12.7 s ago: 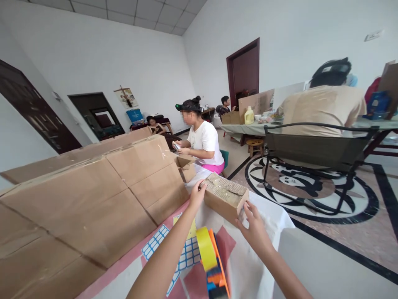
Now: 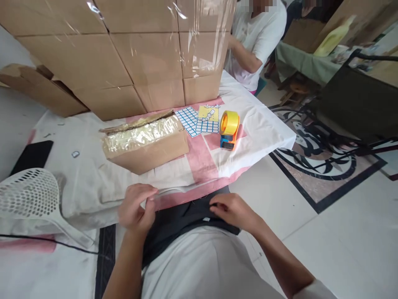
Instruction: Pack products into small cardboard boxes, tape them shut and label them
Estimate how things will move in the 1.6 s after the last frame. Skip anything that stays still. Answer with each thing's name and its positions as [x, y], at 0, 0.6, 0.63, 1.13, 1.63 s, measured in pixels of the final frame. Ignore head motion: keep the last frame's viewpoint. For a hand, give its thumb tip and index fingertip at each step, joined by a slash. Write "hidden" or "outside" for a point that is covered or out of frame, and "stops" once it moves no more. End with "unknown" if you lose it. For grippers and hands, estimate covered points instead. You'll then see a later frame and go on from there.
left hand: [152, 193]/[157, 191] [176, 203]/[183, 200] [177, 204]/[184, 200] [174, 205]/[181, 201] [170, 208]/[176, 205]
right hand: [213, 205]/[211, 207] [213, 211]/[207, 217] [212, 214]/[206, 220] [200, 213]/[192, 219] [197, 202]/[194, 207]

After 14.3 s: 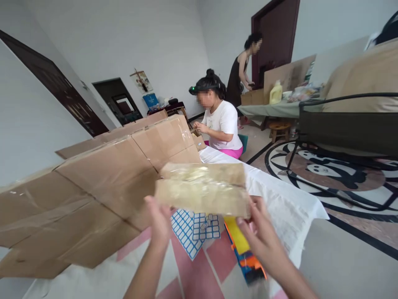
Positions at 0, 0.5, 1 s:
small cardboard box with shiny taped flaps: [203, 190] [245, 183] [228, 168]
left hand: [144, 198]/[169, 183] [223, 167]/[223, 169] [218, 163]/[218, 162]
right hand: [240, 218]/[241, 190] [254, 212]/[258, 195] [234, 193]/[240, 178]

